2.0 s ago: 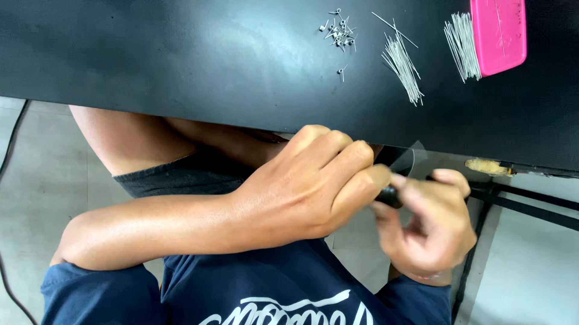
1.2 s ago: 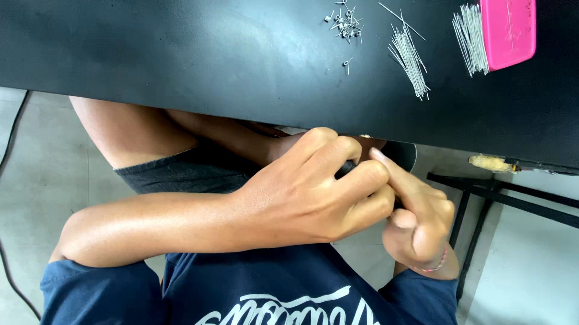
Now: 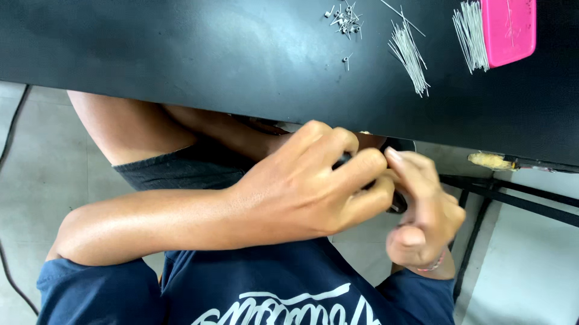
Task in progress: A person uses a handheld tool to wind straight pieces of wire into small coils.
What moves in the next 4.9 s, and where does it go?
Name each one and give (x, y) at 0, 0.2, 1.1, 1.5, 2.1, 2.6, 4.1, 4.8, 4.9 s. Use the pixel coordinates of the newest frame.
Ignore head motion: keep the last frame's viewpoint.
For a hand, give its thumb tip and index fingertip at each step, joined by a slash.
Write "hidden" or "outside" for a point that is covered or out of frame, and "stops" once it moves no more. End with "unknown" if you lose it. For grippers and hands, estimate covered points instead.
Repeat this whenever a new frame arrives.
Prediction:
black coiling jig with metal rod: (344, 162) (345, 159) (341, 162) (341, 154) (342, 161) hidden (374, 30) (379, 219) (379, 223)
black cylindrical winding cap: (398, 202) (387, 193) (404, 203) (386, 191) (396, 205) (400, 199) (414, 142) (418, 226) (414, 229)
thin silver wire: hidden hidden hidden hidden hidden hidden (382, 107) (394, 216) (392, 219)
left hand: (370, 160)/(368, 179) (356, 152)/(357, 171) (373, 164)/(382, 173) (350, 145)/(359, 164) (368, 160)/(357, 187) (391, 247)/(394, 221) (391, 84)/(390, 76) (367, 203)/(363, 190) (370, 208)/(364, 194)
right hand: (405, 234)/(397, 159) (369, 196)/(396, 196) (389, 205)/(409, 154) (371, 199)/(400, 197) (405, 217)/(396, 164) (426, 177)/(363, 145) (394, 114)/(393, 124) (435, 210)/(427, 216) (428, 217)/(419, 221)

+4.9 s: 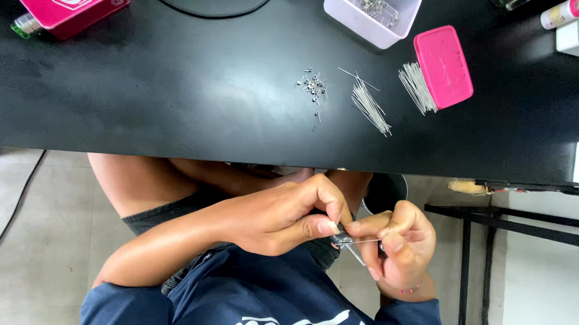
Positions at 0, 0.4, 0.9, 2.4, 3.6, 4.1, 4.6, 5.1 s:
black coiling jig with metal rod: (341, 238) (348, 238) (337, 213) (321, 204) (318, 185) (311, 185) (311, 188) (309, 195)
black cylindrical winding cap: (383, 247) (379, 226) (375, 203) (359, 224) (366, 217) (359, 218) (363, 218) (366, 226)
thin silver wire: (364, 241) (361, 243) (343, 212) (341, 256) hidden (362, 212) (347, 195) (333, 179)
left hand: (329, 225)/(331, 218) (336, 233)/(335, 225) (332, 219)/(356, 206) (345, 207)/(332, 221) (337, 190)/(331, 207) (339, 191)/(331, 201) (345, 202)/(326, 211) (332, 192)/(339, 200)
right hand: (391, 236)/(387, 241) (385, 255)/(381, 253) (391, 187)/(384, 200) (364, 195)/(341, 219) (383, 199)/(367, 178) (372, 220)/(344, 174) (382, 210)/(392, 179) (366, 232)/(359, 183)

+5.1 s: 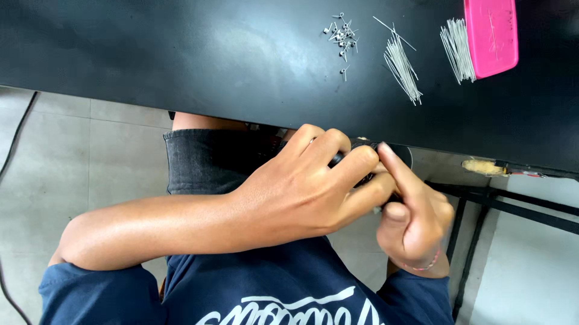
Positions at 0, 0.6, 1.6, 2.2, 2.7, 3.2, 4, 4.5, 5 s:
black coiling jig with metal rod: (337, 161) (333, 158) (332, 161) (333, 162) (329, 178) (334, 127) (350, 55) (386, 95) (372, 201)
black cylindrical winding cap: (394, 200) (387, 196) (376, 190) (387, 204) (394, 199) hidden hidden hidden (413, 222)
thin silver wire: (364, 144) (368, 171) (372, 183) (379, 190) (386, 197) hidden hidden (329, 50) (329, 50)
thin silver wire: hidden hidden hidden hidden hidden hidden hidden (380, 147) (393, 205)
left hand: (365, 160)/(371, 169) (367, 169)/(347, 188) (336, 150)/(345, 169) (361, 157)/(359, 175) (386, 223)/(389, 211) (336, 155)/(336, 124) (360, 75)/(354, 55) (374, 139)/(385, 111) (360, 187)/(357, 183)
right hand: (396, 207)/(389, 152) (406, 192)/(424, 155) (370, 200)/(384, 192) (406, 228)/(383, 163) (426, 172)/(365, 143) (423, 149)/(428, 136) (429, 75)/(423, 85) (407, 168)/(409, 166) (438, 193)/(422, 203)

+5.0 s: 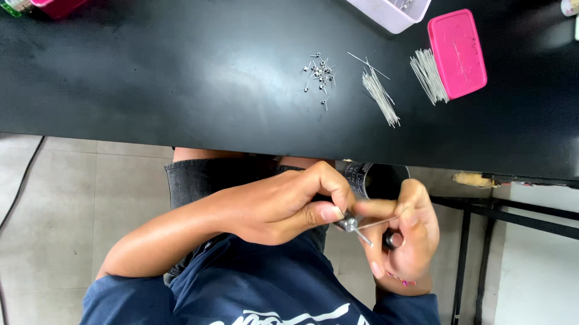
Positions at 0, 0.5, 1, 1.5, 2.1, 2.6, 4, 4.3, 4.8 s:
black coiling jig with metal rod: (347, 222) (343, 239) (344, 235) (342, 225) (348, 206) (345, 209) (321, 186) (322, 189) (325, 194)
black cylindrical winding cap: (393, 239) (394, 257) (387, 266) (401, 245) (385, 219) (386, 220) (371, 220) (374, 219) (378, 225)
thin silver wire: (374, 224) (369, 242) (364, 242) (365, 231) (368, 176) (364, 179) (382, 204) (355, 201) hidden
left hand: (334, 210)/(335, 206) (335, 227)/(335, 229) (333, 231)/(333, 230) (334, 228)/(362, 229) (351, 212)/(361, 198) (346, 215)/(357, 201) (341, 188)/(351, 195) (367, 210)/(344, 213) (347, 194)/(344, 208)
right hand: (411, 211)/(401, 221) (396, 233)/(407, 242) (396, 250)/(403, 252) (386, 240)/(382, 234) (381, 224)/(396, 212) (377, 231)/(391, 209) (362, 236)/(379, 212) (388, 222)/(400, 198) (368, 226)/(374, 197)

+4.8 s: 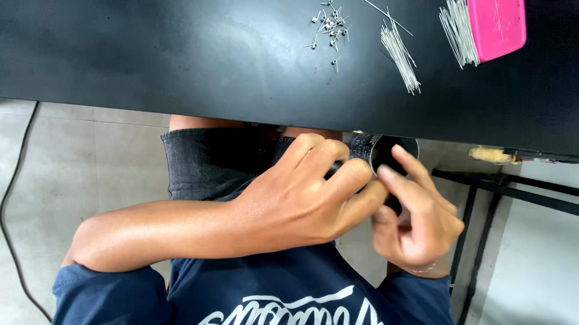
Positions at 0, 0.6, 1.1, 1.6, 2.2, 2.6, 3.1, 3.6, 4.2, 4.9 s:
black coiling jig with metal rod: (334, 169) (333, 170) (333, 171) (328, 166) (329, 170) (328, 171) (331, 172) (319, 172) (337, 123) (324, 61)
black cylindrical winding cap: (393, 204) (386, 198) (394, 211) (378, 202) (391, 209) (387, 207) (389, 203) (390, 200) (436, 116) hidden
left hand: (360, 170)/(355, 185) (354, 171)/(348, 190) (362, 170)/(358, 185) (350, 162)/(355, 176) (354, 169)/(349, 187) (348, 162)/(358, 178) (364, 176)/(367, 193) (382, 206)/(393, 210) (340, 155)/(338, 119) (336, 76)/(317, 57)
right hand: (381, 206)/(389, 172) (395, 209)/(421, 177) (375, 210)/(388, 176) (361, 204)/(384, 212) (378, 205)/(386, 177) (376, 218)/(392, 165) (411, 198)/(395, 159) (419, 174)/(370, 143) (417, 113)/(416, 109) (425, 58)/(421, 66)

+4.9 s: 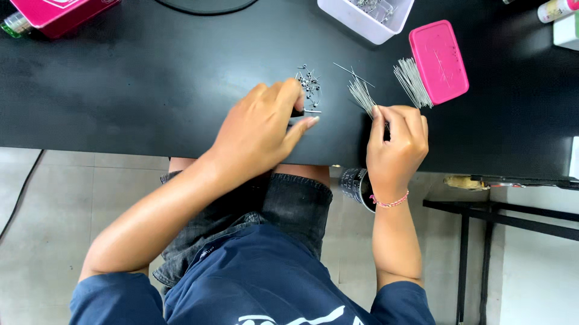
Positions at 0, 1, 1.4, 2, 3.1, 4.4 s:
black coiling jig with metal rod: (299, 112) (328, 260) (335, 277) (314, 239) (320, 285) hidden
black cylindrical winding cap: hidden hidden hidden (350, 208) (350, 270) (344, 227)
thin silver wire: hidden (353, 262) (351, 276) (340, 210) (339, 235) (339, 223)
left hand: (310, 122)/(293, 109) (316, 246)/(320, 234) (322, 274)/(325, 260) (311, 247)/(332, 233) (322, 287)/(333, 275) (315, 204)/(333, 208)
right hand: (380, 106)/(378, 112) (378, 268)/(367, 263) (368, 285)/(367, 280) (361, 199)/(356, 195) (336, 283)/(361, 259) (339, 230)/(344, 235)

